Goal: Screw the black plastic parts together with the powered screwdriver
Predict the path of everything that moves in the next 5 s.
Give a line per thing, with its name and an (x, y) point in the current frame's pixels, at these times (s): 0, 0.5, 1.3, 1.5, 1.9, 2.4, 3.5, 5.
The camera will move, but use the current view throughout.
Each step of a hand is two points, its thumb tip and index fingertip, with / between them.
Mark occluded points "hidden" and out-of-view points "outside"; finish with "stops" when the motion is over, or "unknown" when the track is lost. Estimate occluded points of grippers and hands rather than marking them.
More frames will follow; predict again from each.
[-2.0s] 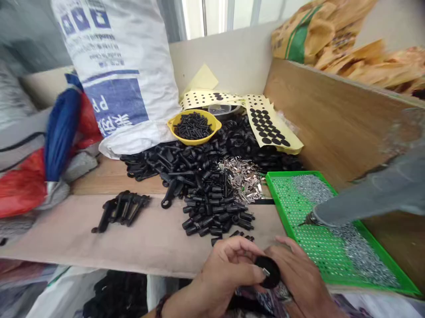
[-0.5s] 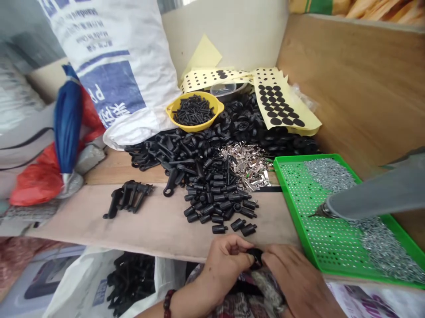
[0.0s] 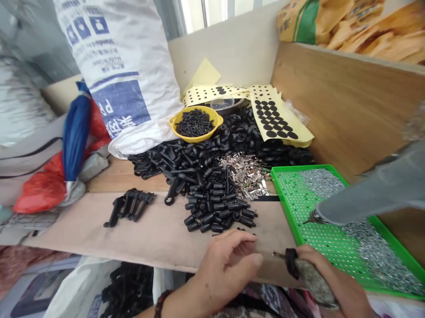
black plastic disc with metal pin: (292, 262) (306, 249) (286, 244) (284, 244) (276, 242) (282, 238) (279, 229) hidden
left hand: (261, 257)/(261, 247) (261, 241)/(264, 238) (260, 225)/(268, 238) (263, 223)/(269, 240) (268, 224)/(269, 243) (270, 236)/(276, 234) (265, 234)/(269, 226) unknown
right hand: (302, 283)/(291, 262) (320, 259)/(304, 256) (302, 254)/(284, 247) (301, 255)/(280, 246) (289, 254)/(274, 249) (278, 236)/(278, 243) (270, 222)/(277, 235) unknown

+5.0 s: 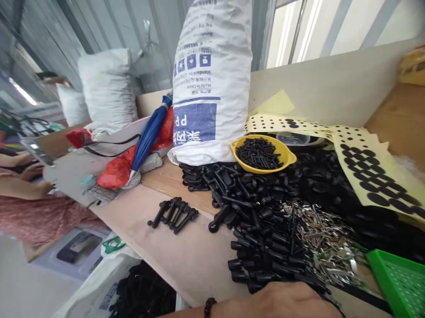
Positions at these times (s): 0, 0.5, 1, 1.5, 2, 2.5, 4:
black plastic lever with ring end: hidden (228, 200) (331, 270) (355, 303) (332, 309) outside outside

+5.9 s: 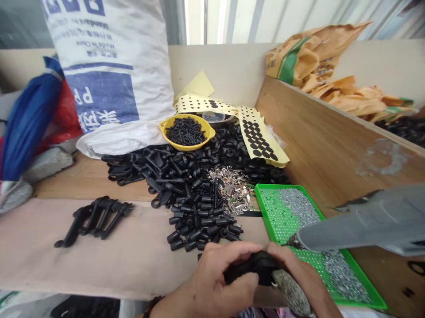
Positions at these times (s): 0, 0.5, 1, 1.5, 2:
grey powered screwdriver: (369, 225) (369, 225) (377, 193) outside outside
black plastic disc with metal pin: (267, 268) (288, 272) (289, 265) (296, 269) (297, 272)
black plastic lever with ring end: (240, 269) (270, 270) (270, 279) (278, 283) (279, 285)
left hand: (253, 279)/(268, 260) (292, 279)/(294, 264) (294, 269)/(289, 265) (306, 272)/(295, 271) (308, 273)/(298, 272)
right hand: (278, 290)/(261, 253) (298, 280)/(289, 290) (354, 220)/(356, 181) (380, 235)/(351, 220) (396, 259)/(350, 243)

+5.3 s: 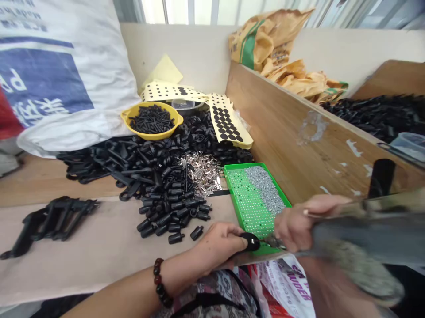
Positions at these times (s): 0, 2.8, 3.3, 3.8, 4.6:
black plastic lever with ring end: (236, 250) hidden (73, 227) (77, 220) (77, 220)

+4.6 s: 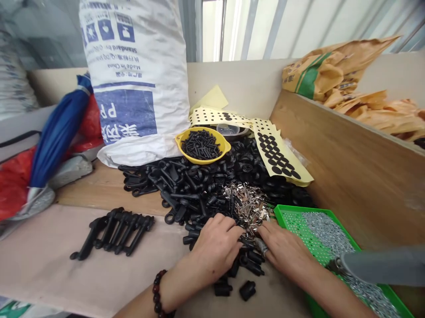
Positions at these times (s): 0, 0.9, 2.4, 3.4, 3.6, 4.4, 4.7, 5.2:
black plastic disc: hidden hidden hidden (251, 212) (252, 218) (258, 238) (260, 239) (255, 241)
flat metal pin: hidden hidden (260, 213) (261, 236) (262, 241) (267, 247) (267, 240) (266, 241)
left hand: (238, 242)/(242, 240) (242, 223)/(243, 225) (226, 193)/(225, 193) (256, 213)/(258, 202) (256, 215)/(260, 215) (262, 235)/(261, 225) (264, 248)/(264, 227) (256, 240)/(259, 233)
right hand: (274, 246)/(259, 240) (265, 235)/(255, 232) (270, 235)/(257, 233) unknown

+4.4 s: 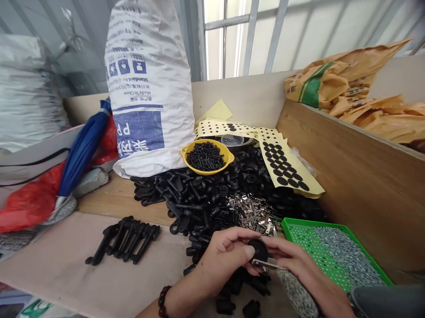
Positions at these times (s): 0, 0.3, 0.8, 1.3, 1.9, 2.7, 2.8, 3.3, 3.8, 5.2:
black plastic disc: (258, 253) (258, 254) (254, 256) (256, 259) (263, 264) (272, 292) (273, 297) outside outside outside
flat metal pin: (267, 263) (269, 255) (267, 257) hidden hidden (272, 292) (272, 297) outside outside outside
left hand: (260, 249)/(262, 239) (260, 263)/(264, 242) (253, 254)/(259, 247) (259, 272)/(264, 253) (264, 275)/(267, 257) (277, 302)/(272, 277) (277, 305)/(271, 280) outside/(271, 309) outside outside
right hand: (282, 283)/(266, 262) (283, 280)/(273, 260) (291, 281)/(275, 263) (282, 270)/(268, 277) (286, 281)/(280, 293) (301, 300)/(273, 282) (303, 308)/(275, 285) outside outside outside

